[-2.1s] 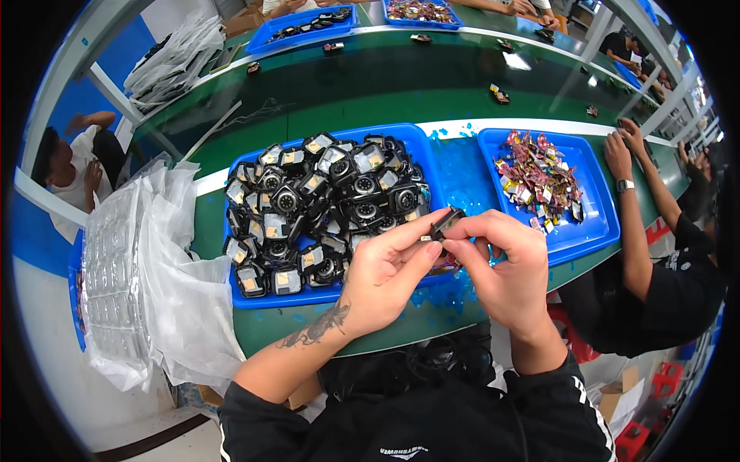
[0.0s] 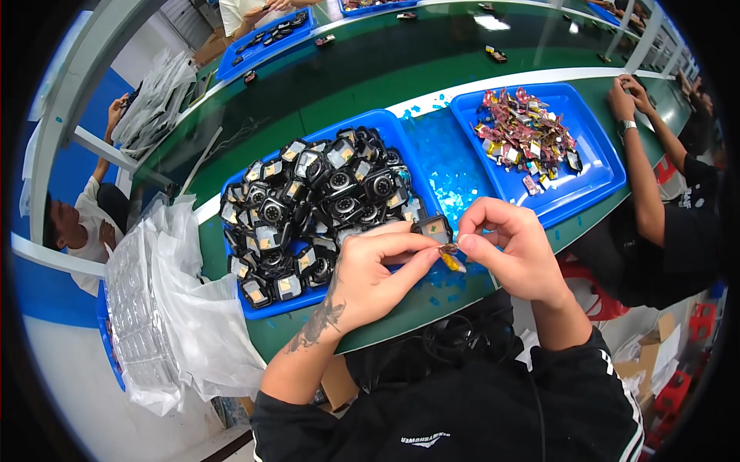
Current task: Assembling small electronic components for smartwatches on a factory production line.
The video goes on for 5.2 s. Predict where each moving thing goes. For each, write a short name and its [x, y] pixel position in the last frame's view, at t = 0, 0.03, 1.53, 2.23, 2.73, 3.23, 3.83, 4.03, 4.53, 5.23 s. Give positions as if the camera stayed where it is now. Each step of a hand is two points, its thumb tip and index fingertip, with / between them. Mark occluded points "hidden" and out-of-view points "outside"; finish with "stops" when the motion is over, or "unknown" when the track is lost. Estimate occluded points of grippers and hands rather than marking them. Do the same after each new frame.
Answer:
black smartwatch case: [434, 230] [434, 230] [377, 94] [408, 76] stops
pink circuit board with battery: [451, 256] [451, 254] [367, 98] [406, 73] stops
black smartwatch case: hidden hidden hidden hidden [369, 220] [378, 201] [376, 200] [377, 203] [370, 211] [379, 199]
pink circuit board with battery: hidden hidden hidden hidden hidden hidden [395, 225] [392, 231] [376, 240] [389, 237]
left hand: [431, 256]/[435, 244] [433, 255]/[437, 246] [431, 241]/[436, 208] [467, 279]/[488, 275] [357, 205]/[368, 182] [382, 209]/[369, 171] [434, 237]/[423, 191] [435, 231]/[427, 202] [418, 225]/[417, 219] [391, 212]/[381, 166]
right hand: [459, 243]/[461, 240] [459, 243]/[461, 240] [393, 97]/[398, 78] [315, 199]/[329, 169] [390, 246]/[378, 195] [481, 128]/[484, 117] [454, 176]/[460, 161] [430, 201]/[439, 186] [426, 207]/[432, 201] [459, 201]/[461, 182]

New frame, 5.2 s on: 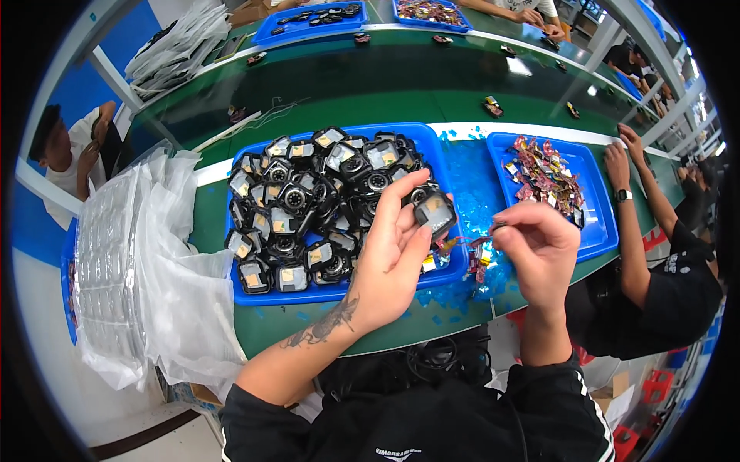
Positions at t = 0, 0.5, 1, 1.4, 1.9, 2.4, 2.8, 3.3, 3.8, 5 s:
black smartwatch case: [434, 211] [460, 218] [476, 225] [462, 209] [466, 246] [464, 239] [444, 225] [445, 110] [493, 108] [493, 108]
pink circuit board with battery: [441, 251] [463, 253] [473, 258] [470, 249] [485, 250] [476, 234] [452, 219] [435, 108] [489, 102] [489, 102]
pink circuit board with battery: hidden hidden hidden hidden hidden hidden hidden [437, 261] [437, 261] [429, 247]
left hand: [430, 226]/[430, 178] [444, 245]/[450, 194] [443, 251]/[450, 197] [433, 241]/[458, 225] [455, 267]/[460, 259] [453, 259]/[461, 211] [446, 247]/[435, 186] [441, 263]/[457, 253] [358, 178]/[363, 156] [451, 251]/[446, 231]
right hand: [498, 230]/[504, 214] [455, 232]/[458, 226] [452, 231]/[479, 231] [467, 249]/[470, 240] [484, 263]/[483, 253] [461, 250]/[480, 231] [456, 238]/[467, 199] [438, 117]/[453, 104] [492, 175]/[486, 168] [448, 254]/[462, 242]

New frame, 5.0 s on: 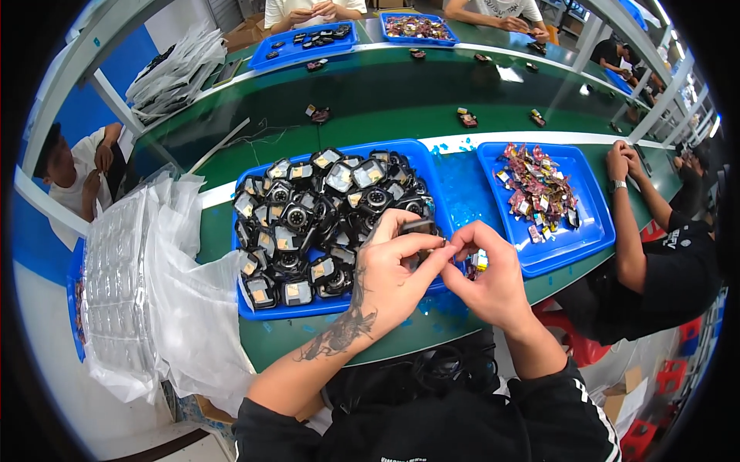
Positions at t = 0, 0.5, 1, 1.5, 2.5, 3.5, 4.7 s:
black smartwatch case: [417, 229] [427, 239] [423, 235] [415, 215] [444, 229] [444, 241] [442, 124]
pink circuit board with battery: [423, 256] [426, 269] [420, 263] [447, 247] [448, 270] [455, 281] [448, 142]
left hand: [445, 259]/[439, 242] [448, 269]/[443, 257] [447, 260]/[444, 248] [419, 237]/[430, 217] [434, 259]/[440, 216] [441, 264]/[449, 249] [389, 347]/[393, 302]
right hand: [443, 263]/[454, 250] [460, 255]/[463, 254] [481, 217]/[480, 204] [469, 235]/[465, 225] [443, 245]/[456, 240] [477, 258]/[473, 251] [443, 137]/[448, 114]

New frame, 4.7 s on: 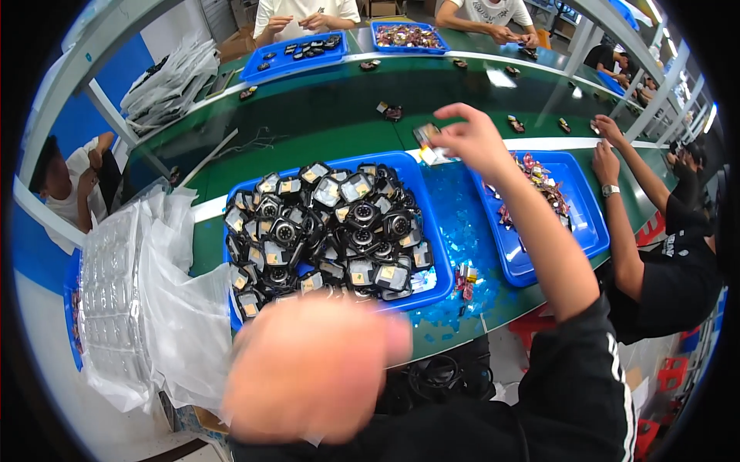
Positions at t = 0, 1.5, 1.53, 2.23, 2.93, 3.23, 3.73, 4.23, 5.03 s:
black smartwatch case: [428, 135] [463, 138] stops
pink circuit board with battery: [435, 154] [464, 144] stops
black smartwatch case: hidden [358, 225] [358, 226] [375, 237] [406, 259] [400, 264] [400, 260] [401, 247] [421, 251]
pink circuit board with battery: [465, 280] [465, 280] [465, 280] [465, 280] [413, 290] [406, 292] [422, 294] [431, 284] [422, 290]
left hand: [362, 362]/[361, 321] [364, 220]/[368, 199] [361, 220]/[364, 201] [383, 241]/[385, 213] [438, 293]/[437, 275] [428, 289]/[431, 276] [426, 279]/[427, 269] [402, 261]/[399, 220] [413, 277]/[421, 234]
right hand: [429, 149]/[434, 125] [456, 282]/[471, 260] [461, 299]/[476, 282] [502, 269]/[505, 268] [446, 276]/[448, 263] [452, 273]/[448, 273] [470, 247]/[470, 238] [452, 258]/[446, 250] [429, 265]/[432, 260]

